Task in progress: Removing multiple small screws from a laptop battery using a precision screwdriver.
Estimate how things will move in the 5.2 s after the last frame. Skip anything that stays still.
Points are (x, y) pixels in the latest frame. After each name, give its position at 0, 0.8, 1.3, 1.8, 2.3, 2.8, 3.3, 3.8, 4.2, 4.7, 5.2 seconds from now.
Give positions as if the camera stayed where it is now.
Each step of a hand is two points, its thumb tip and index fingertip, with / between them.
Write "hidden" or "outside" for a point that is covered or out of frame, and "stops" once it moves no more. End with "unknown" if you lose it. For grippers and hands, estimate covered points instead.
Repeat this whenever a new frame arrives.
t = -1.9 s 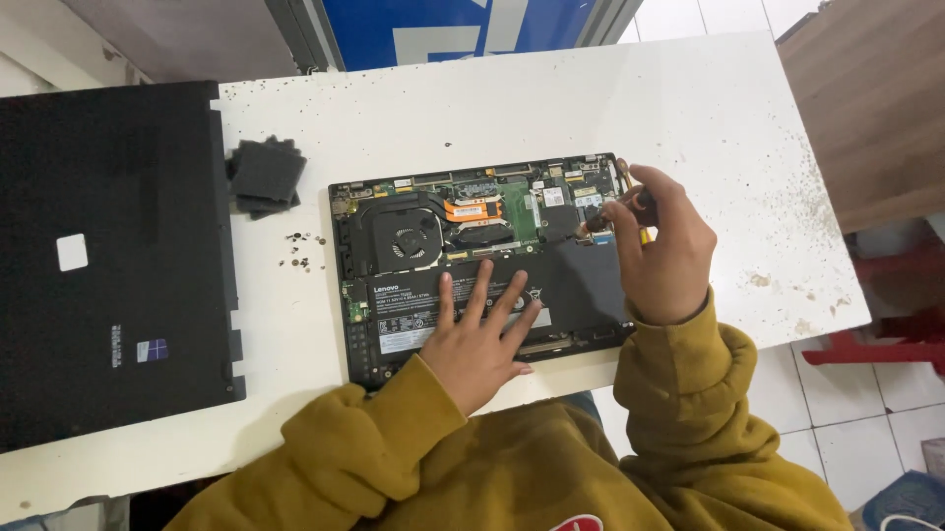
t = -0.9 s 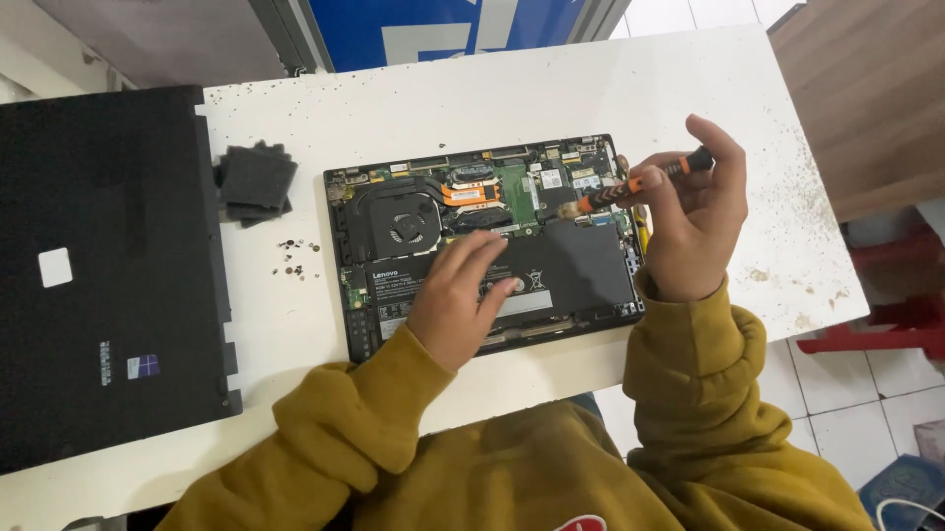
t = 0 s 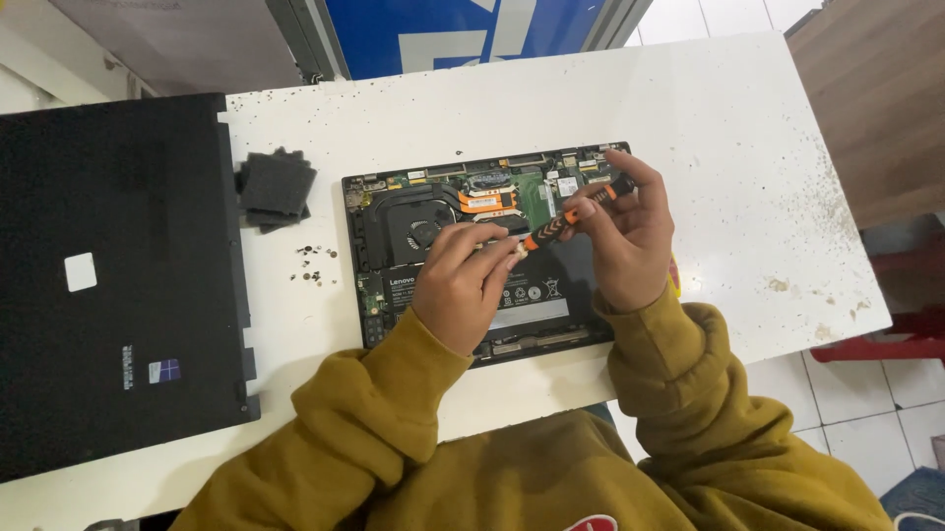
black and orange precision screwdriver: (570, 218) (561, 211) (509, 224) (592, 231) (565, 251) (528, 278) (420, 310) (414, 306) (411, 305) (408, 308) (394, 313)
left hand: (515, 251)/(517, 240) (478, 254)/(488, 229) (420, 277)/(427, 258) (451, 354)/(408, 280) (433, 371)/(380, 316) (436, 372)/(380, 318) (391, 357)/(367, 322) (386, 356)/(376, 326) (388, 355)/(378, 327) (386, 354)/(378, 329) (403, 309)/(402, 295)
right hand: (586, 206)/(613, 156) (592, 202)/(626, 148) (513, 219)/(528, 170) (589, 234)/(580, 188) (518, 302)/(520, 256) (516, 272)/(494, 251) (410, 317)/(403, 278) (406, 313)/(402, 270) (406, 312)/(402, 275) (401, 310)/(391, 264) (388, 311)/(365, 298)

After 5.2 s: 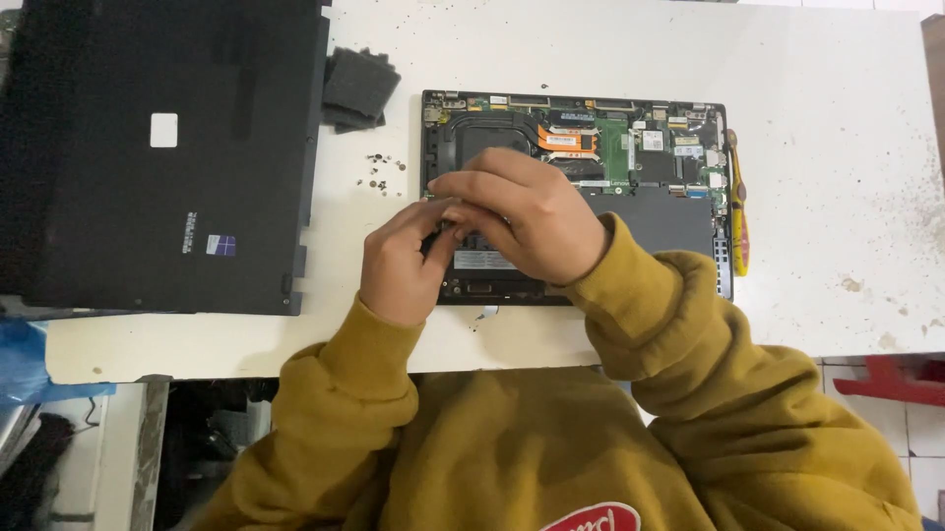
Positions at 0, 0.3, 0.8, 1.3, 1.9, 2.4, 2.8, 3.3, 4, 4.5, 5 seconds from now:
left hand: (459, 225)/(461, 209) (464, 226)/(441, 218) (450, 223)/(439, 219) (462, 222)/(442, 202) (452, 220)/(446, 210) (445, 224)/(448, 196) (443, 225)/(446, 199) (454, 227)/(441, 199) (449, 241)/(435, 214) (437, 238)/(436, 225) (433, 240)/(436, 220)
right hand: (455, 204)/(437, 185) (449, 209)/(424, 209) (428, 211)/(426, 210) (436, 208)/(422, 202) (435, 204)/(420, 173) (444, 212)/(418, 175) (438, 215)/(423, 163) (448, 204)/(418, 162) (444, 219)/(406, 196) (436, 224)/(417, 196) (449, 215)/(429, 165)

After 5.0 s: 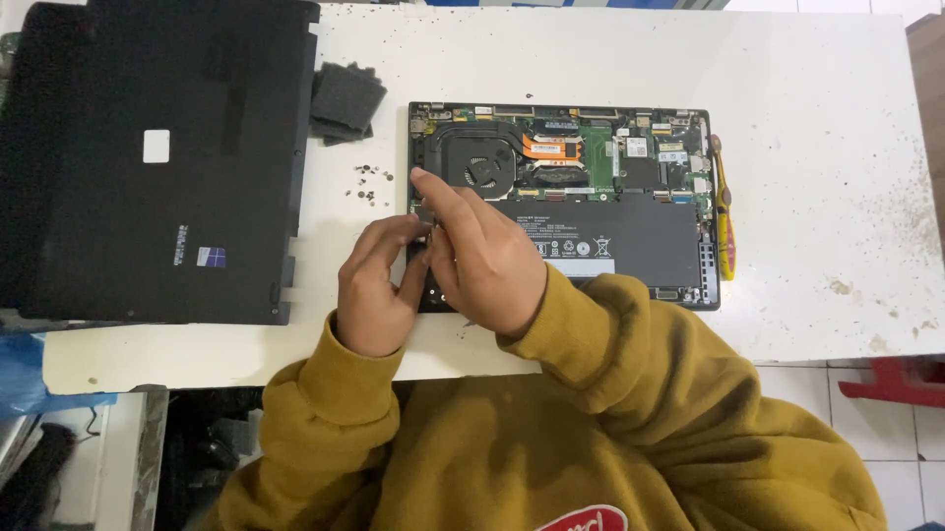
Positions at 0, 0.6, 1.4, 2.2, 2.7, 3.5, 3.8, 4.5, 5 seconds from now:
black and orange precision screwdriver: (431, 227) (485, 190) (543, 208) (581, 228) (797, 199) (783, 220) (809, 242) (722, 244) (649, 191)
left hand: (423, 249)/(425, 230) (392, 241)/(403, 219) (442, 247)/(446, 242) (507, 267)/(506, 246) (524, 297)/(525, 267) (518, 291)/(519, 261) (526, 295)/(511, 232) (535, 289)/(507, 212) (538, 311)/(513, 234)
right hand: (435, 225)/(414, 178) (490, 178)/(504, 119) (546, 192)/(584, 134) (584, 215)/(631, 171) (800, 184)/(870, 163) (780, 205)/(858, 176) (824, 215)/(898, 186) (711, 222)/(724, 195) (645, 198)/(640, 159)

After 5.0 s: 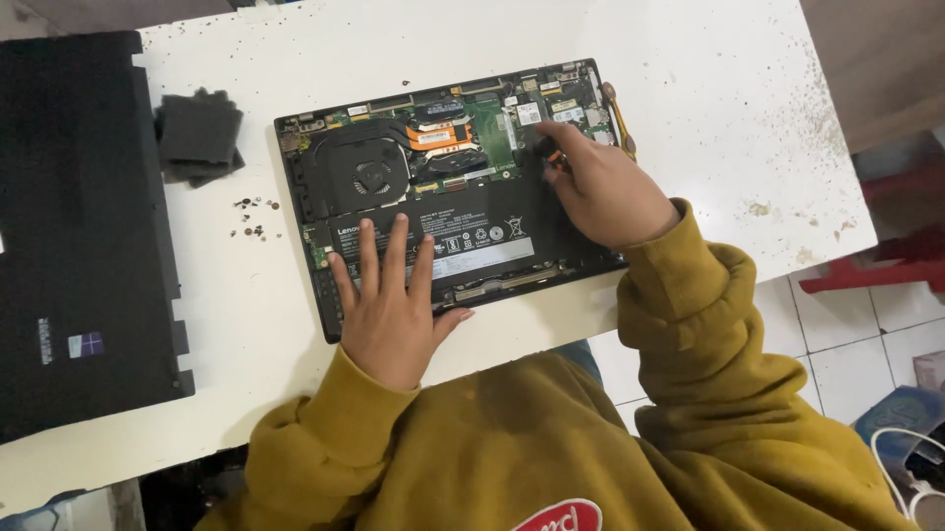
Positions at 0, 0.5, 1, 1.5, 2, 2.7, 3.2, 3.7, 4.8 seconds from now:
black and orange precision screwdriver: (555, 162) (530, 144) (490, 184) (490, 170) (490, 185) (498, 224) (498, 241) (565, 231) (546, 234)
left hand: (474, 310)/(427, 239) (474, 310)/(412, 233) (466, 308)/(389, 243) (468, 307)/(382, 245) (384, 322)/(338, 283) (392, 320)/(336, 297) (381, 319)/(353, 305) (351, 325)/(373, 322) (343, 329)/(379, 316)
right hand: (552, 171)/(538, 130) (532, 154)/(523, 125) (495, 198)/(481, 164) (496, 182)/(485, 152) (490, 199)/(475, 155) (488, 209)/(509, 161) (495, 224)/(528, 194) (573, 207)/(617, 188) (551, 214)/(591, 199)

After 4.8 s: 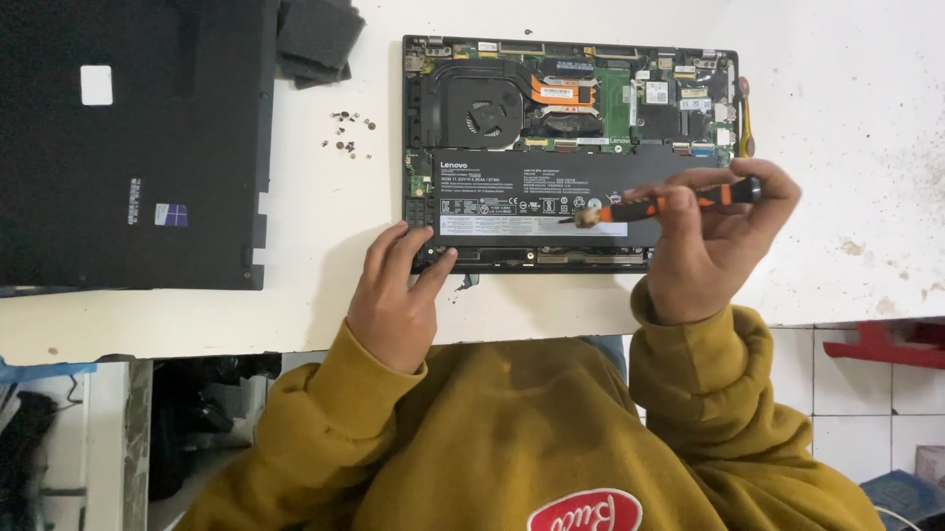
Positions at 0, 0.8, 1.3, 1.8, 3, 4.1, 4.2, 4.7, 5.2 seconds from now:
black and orange precision screwdriver: (667, 204) (497, 244) (507, 228) (513, 234) (480, 242) hidden hidden hidden hidden
left hand: (412, 261)/(451, 257) (401, 263)/(413, 252) (400, 264)/(415, 259) (413, 264)/(423, 251) (422, 266)/(432, 245) (464, 242)/(443, 248) (460, 230)/(435, 236) (455, 245)/(457, 245) (435, 236)/(437, 232)
right hand: (680, 183)/(730, 176) (482, 241)/(518, 212) (499, 223)/(533, 192) (505, 227)/(539, 197) (465, 244)/(481, 212) (455, 241)/(437, 240) (417, 262)/(416, 230) (442, 255)/(436, 220) (431, 234)/(424, 220)

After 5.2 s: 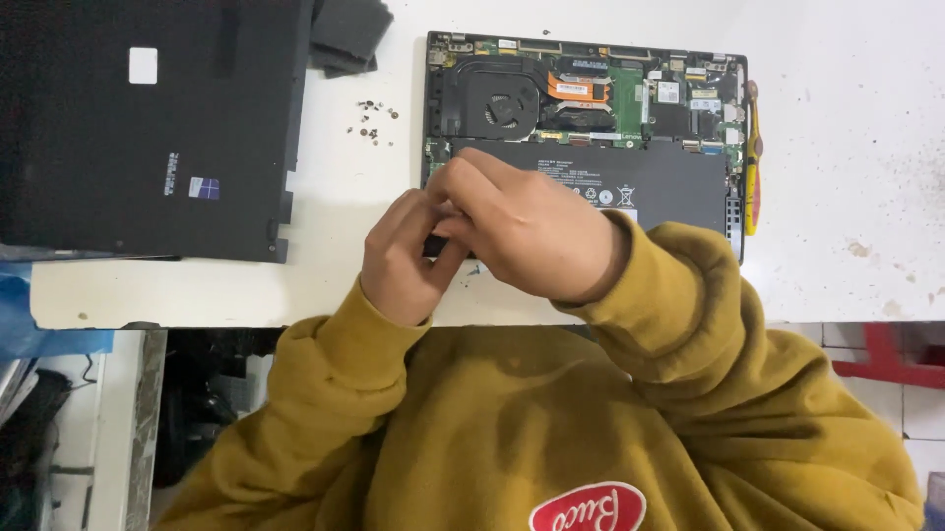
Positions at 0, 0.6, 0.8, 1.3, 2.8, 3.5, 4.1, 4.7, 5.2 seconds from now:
black and orange precision screwdriver: hidden hidden hidden hidden hidden hidden (464, 248) (474, 230) (475, 224)
left hand: (452, 222)/(455, 217) (462, 229)/(475, 212) (460, 228)/(468, 214) (463, 227)/(461, 224) (453, 261)/(447, 238) (457, 258)/(451, 238) (463, 261)/(440, 254) (433, 250)/(420, 243) (432, 248)/(425, 247)
right hand: (450, 216)/(445, 202) (475, 217)/(446, 200) (482, 219)/(442, 215) (442, 223)/(429, 193) (451, 250)/(422, 210) (452, 250)/(436, 240) (456, 260)/(463, 248) (461, 242)/(474, 235) (460, 236)/(476, 228)

